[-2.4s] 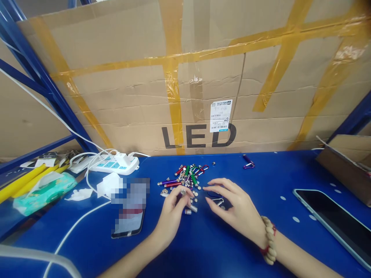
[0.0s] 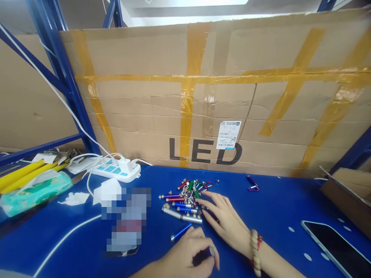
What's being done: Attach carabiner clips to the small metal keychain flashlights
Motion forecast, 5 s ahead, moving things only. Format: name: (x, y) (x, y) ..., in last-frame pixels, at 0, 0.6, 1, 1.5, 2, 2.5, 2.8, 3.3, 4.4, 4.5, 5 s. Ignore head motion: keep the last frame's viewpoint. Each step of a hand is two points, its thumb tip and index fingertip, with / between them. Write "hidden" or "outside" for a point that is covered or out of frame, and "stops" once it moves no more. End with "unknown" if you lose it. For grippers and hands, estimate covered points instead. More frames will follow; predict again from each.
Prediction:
purple keychain flashlight: (203, 255) (196, 235) (202, 237) (207, 242) (204, 238) (207, 236) (210, 243) (206, 235) (163, 190) (166, 192) (188, 211)
small flashlight end cap: hidden (201, 202) (213, 228) (214, 240) (211, 236) (215, 236) (217, 242) hidden hidden hidden hidden
left hand: (207, 259)/(217, 272) (206, 235)/(207, 243) (207, 240)/(206, 246) (211, 245)/(212, 252) (208, 240)/(208, 246) (206, 235)/(214, 237) (208, 243)/(215, 243) (208, 234)/(214, 235) (173, 188)/(168, 192) (175, 192)/(171, 194) (194, 216)/(196, 207)
right hand: (205, 209)/(196, 200) (202, 202)/(200, 199) (214, 230)/(207, 226) (213, 238)/(213, 246) (206, 243)/(214, 244) (216, 233)/(216, 247) (215, 237)/(226, 264) (216, 232)/(221, 256) (219, 217)/(215, 220) (219, 216)/(215, 220) (205, 233)/(199, 206)

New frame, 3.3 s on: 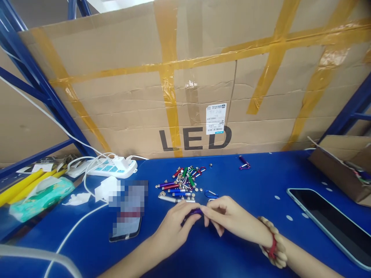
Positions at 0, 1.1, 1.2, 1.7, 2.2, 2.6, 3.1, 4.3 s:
purple keychain flashlight: (194, 212) (155, 180) (158, 182) (180, 196) (174, 193) (175, 192) (177, 195) (186, 203)
purple carabiner clip: hidden hidden hidden hidden (202, 198) (205, 197) (204, 198) (201, 215)
left hand: (197, 212)/(203, 212) (164, 177)/(161, 181) (167, 181)/(163, 183) (186, 199)/(188, 191) (181, 192)/(183, 188) (181, 192)/(181, 193) (185, 193)/(182, 197) (193, 201)/(190, 208)
right hand: (199, 209)/(207, 228) (209, 196)/(207, 199) (209, 196)/(207, 199) (197, 212)/(190, 189) (199, 200)/(193, 191) (202, 197)/(203, 199) (201, 198)/(202, 200) (195, 215)/(199, 219)

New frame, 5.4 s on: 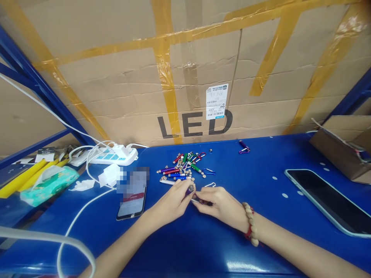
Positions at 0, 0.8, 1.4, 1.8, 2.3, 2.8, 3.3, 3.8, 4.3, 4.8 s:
purple keychain flashlight: (189, 191) (191, 195) (184, 189) (182, 188) (186, 191) (189, 192) (191, 195) (189, 191) (190, 190) (202, 176)
purple carabiner clip: (199, 200) (200, 186) (198, 183) (195, 187) (201, 200) (202, 182) (200, 187) (201, 186) (197, 188) (213, 170)
left hand: (192, 190)/(190, 197) (196, 196)/(197, 198) (194, 189)/(191, 193) (194, 186)/(185, 192) (195, 187)/(190, 195) (197, 202)/(195, 197) (198, 198)/(196, 200) (195, 191)/(194, 195) (193, 193)/(195, 188) (191, 186)/(193, 179)
right hand: (193, 202)/(199, 209) (201, 188)/(201, 200) (199, 185)/(192, 185) (197, 194)/(190, 189) (195, 199)/(200, 204) (204, 185)/(200, 188) (201, 191)/(198, 192) (201, 190)/(199, 193) (196, 196)/(189, 179) (207, 173)/(206, 169)

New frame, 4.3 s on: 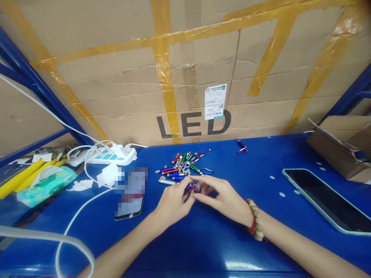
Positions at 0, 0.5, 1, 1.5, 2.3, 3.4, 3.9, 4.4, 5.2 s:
purple keychain flashlight: (188, 189) (200, 175) (255, 146) (249, 148) stops
purple carabiner clip: (196, 188) (211, 170) (260, 151) (259, 156) stops
left hand: (191, 193)/(194, 188) (190, 186)/(192, 179) (188, 186)/(191, 181) (189, 185)/(191, 179) (188, 185)/(191, 178) (183, 182)/(185, 177) (184, 184)/(187, 183) (183, 185)/(187, 182) (178, 181)/(182, 181)
right hand: (195, 196)/(188, 178) (206, 172)/(205, 169) (253, 151)/(252, 146) (212, 168)/(211, 171) (213, 183)/(211, 190) (219, 161)/(219, 162) (246, 158)/(257, 155) (243, 154)/(245, 148) (235, 158)/(238, 148)

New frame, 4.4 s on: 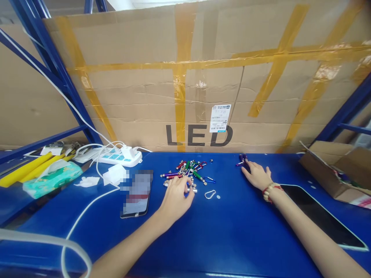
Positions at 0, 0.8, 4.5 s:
left hand: (188, 189)/(192, 187) (183, 185)/(187, 186) (177, 170)/(184, 170)
right hand: (243, 166)/(244, 161) (235, 169)/(238, 161) unknown

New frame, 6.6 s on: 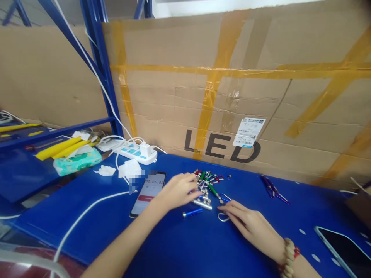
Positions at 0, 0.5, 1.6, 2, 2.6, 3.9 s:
silver carabiner clip: (224, 217) (226, 222) (224, 233) (227, 223) (227, 217) (227, 219)
silver keychain flashlight: (203, 205) (203, 205) (209, 191) (197, 165) (203, 182) (193, 173)
left hand: (201, 195)/(194, 194) (191, 196)/(189, 196) (197, 187)/(200, 189) (199, 173)/(201, 180) (210, 192)/(208, 196) (201, 177)/(200, 177)
right hand: (229, 211)/(217, 212) (228, 224)/(221, 219) (236, 227)/(231, 234) (237, 221)/(230, 224) (230, 218)/(223, 217) (237, 208)/(229, 210)

